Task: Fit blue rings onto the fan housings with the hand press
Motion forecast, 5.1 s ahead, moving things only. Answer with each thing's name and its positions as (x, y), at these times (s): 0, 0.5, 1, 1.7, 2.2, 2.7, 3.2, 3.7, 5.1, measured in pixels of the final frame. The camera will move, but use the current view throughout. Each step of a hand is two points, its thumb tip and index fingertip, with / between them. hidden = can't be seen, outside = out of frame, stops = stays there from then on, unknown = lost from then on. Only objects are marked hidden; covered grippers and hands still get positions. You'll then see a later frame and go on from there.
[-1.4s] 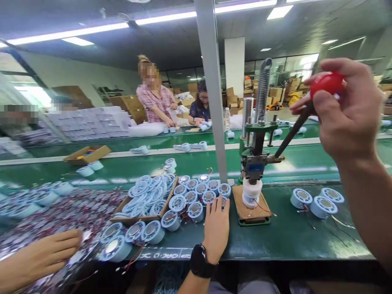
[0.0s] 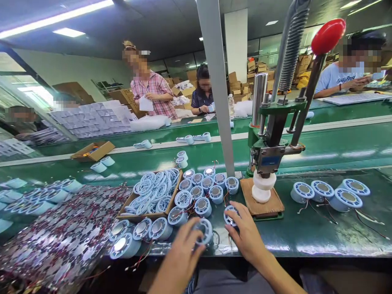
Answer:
blue fan housing: (232, 216) (241, 228) stops
blue spoked ring: (203, 232) (217, 232) (235, 249) (234, 252) (222, 264) hidden hidden hidden hidden
blue spoked ring: hidden hidden hidden hidden hidden hidden hidden (217, 254) (217, 289)
left hand: (198, 238)/(202, 238) (218, 237)/(212, 221) (232, 268)/(210, 226) (238, 271)/(223, 235) outside/(216, 250) (175, 260)/(172, 261) (141, 199)/(141, 203) (211, 239)/(216, 242) outside/(210, 272)
right hand: (228, 223)/(222, 215) (243, 236)/(240, 215) (240, 253)/(231, 232) (239, 256)/(232, 234) (252, 232)/(245, 219) (249, 217)/(247, 210) (241, 226)/(237, 214) (234, 253)/(227, 233) (247, 263)/(236, 247)

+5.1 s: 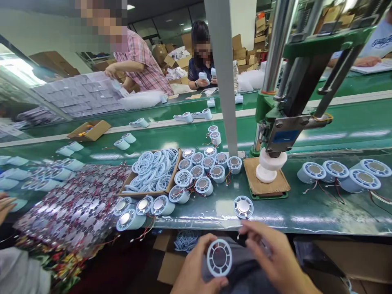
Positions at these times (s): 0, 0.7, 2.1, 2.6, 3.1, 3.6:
blue spoked ring: hidden hidden (220, 238) (219, 239) (214, 224) (242, 209)
left hand: (222, 278)/(213, 243) (149, 187)/(149, 184) (224, 256)/(189, 215) (222, 262)/(184, 212) (220, 236)/(189, 204) (242, 218)/(229, 191)
right hand: (250, 242)/(239, 227) (240, 211)/(234, 197) (230, 242)/(219, 222) (232, 242)/(216, 221) (240, 221)/(241, 196) (240, 215)/(246, 187)

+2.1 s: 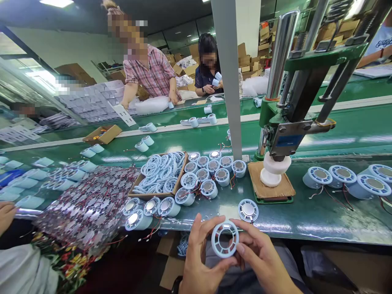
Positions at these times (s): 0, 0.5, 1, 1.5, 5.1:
blue spoked ring: (225, 239) (224, 240) (219, 225) (247, 212) hidden
left hand: (229, 257)/(195, 215) (228, 262)/(191, 212) (225, 237)/(195, 205) (247, 221)/(234, 194) unknown
right hand: (235, 243)/(224, 224) (237, 242)/(221, 222) (244, 224)/(246, 199) (244, 219)/(251, 190) (323, 158)/(322, 151)

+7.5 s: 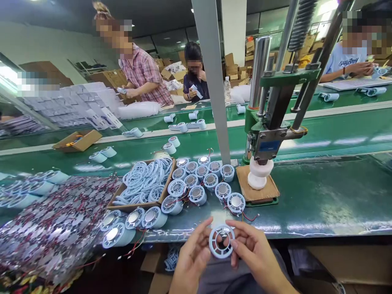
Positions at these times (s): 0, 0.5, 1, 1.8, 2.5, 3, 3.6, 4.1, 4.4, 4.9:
press lever with red knob: (317, 69) (317, 69) (317, 69) (317, 69) (317, 69) (323, 54) outside (373, 33) (327, 50) (327, 50)
blue fan housing: (236, 203) (236, 203) (237, 204) (243, 233) (245, 237) (247, 178) (259, 178) (260, 179) (260, 179) (284, 174)
blue spoked ring: (222, 242) (221, 248) (214, 249) (243, 227) (246, 236) (248, 176) hidden hidden hidden (285, 171)
blue fan housing: (223, 192) (223, 192) (223, 192) (223, 192) (223, 192) (223, 192) (223, 192) (225, 194) (221, 201) (217, 199)
left hand: (208, 245)/(211, 219) (229, 269)/(218, 228) (223, 269)/(207, 232) (242, 239)/(236, 215) (244, 254)/(248, 223) (257, 185)/(250, 169) (262, 184)/(247, 158) (226, 201)/(230, 187) (222, 207)/(228, 192) (153, 177)/(147, 177)
right hand: (228, 240)/(221, 224) (230, 239)/(220, 226) (237, 211)/(233, 192) (248, 237)/(248, 215) (334, 93)/(342, 51) outside unknown

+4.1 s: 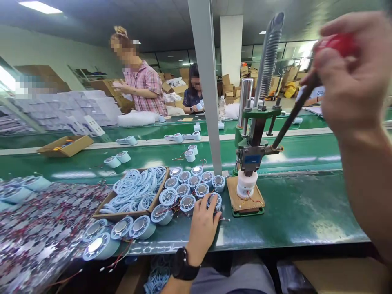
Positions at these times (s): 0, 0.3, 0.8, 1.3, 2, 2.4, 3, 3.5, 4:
press lever with red knob: (306, 91) (284, 96) stops
blue fan housing: (246, 188) (246, 188) (267, 185) (285, 188) stops
blue spoked ring: hidden hidden (268, 182) (286, 185) stops
blue fan housing: (213, 202) (209, 208) (205, 203) (205, 203) (205, 203) (205, 203) (205, 203) (198, 216) (211, 222)
blue spoked ring: hidden hidden hidden (188, 226) (204, 250) (202, 252) (199, 246) (167, 239) (212, 230)
left hand: (215, 210)/(219, 197) (211, 217)/(217, 201) (144, 186)/(139, 186) (185, 230)/(186, 229) (203, 278)/(192, 226) (209, 271)/(199, 234) (209, 254)/(196, 230) (174, 242)/(161, 228) (216, 236)/(210, 219)
right hand: (328, 51)/(310, 36) (259, 170)/(288, 145) (258, 180)/(269, 168) (223, 208)/(220, 194) (213, 247)/(204, 232) (210, 250)/(201, 237) (219, 221)/(217, 199) (196, 236)/(190, 223) (215, 243)/(214, 212)

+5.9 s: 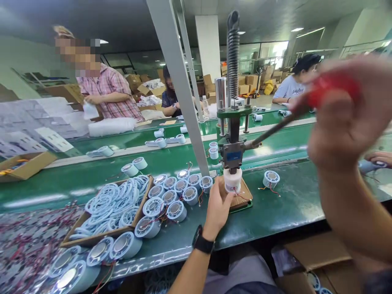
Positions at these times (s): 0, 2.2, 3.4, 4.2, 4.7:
press lever with red knob: (288, 121) (256, 94) stops
blue fan housing: (232, 182) hidden (288, 175) stops
blue fan housing: hidden (272, 191) (217, 234) (216, 232) (221, 240)
blue spoked ring: hidden (198, 226) (216, 229) (215, 227) (214, 237)
blue fan housing: hidden (259, 176) (198, 209) stops
left hand: (231, 192)/(222, 176) (200, 238)/(197, 213) (215, 238)/(209, 213) (216, 235)/(202, 216) (217, 245)/(182, 220)
right hand: (310, 93)/(292, 85) (263, 193)/(254, 186) (217, 233)/(223, 208) (219, 234)/(222, 208) (216, 240)/(233, 210)

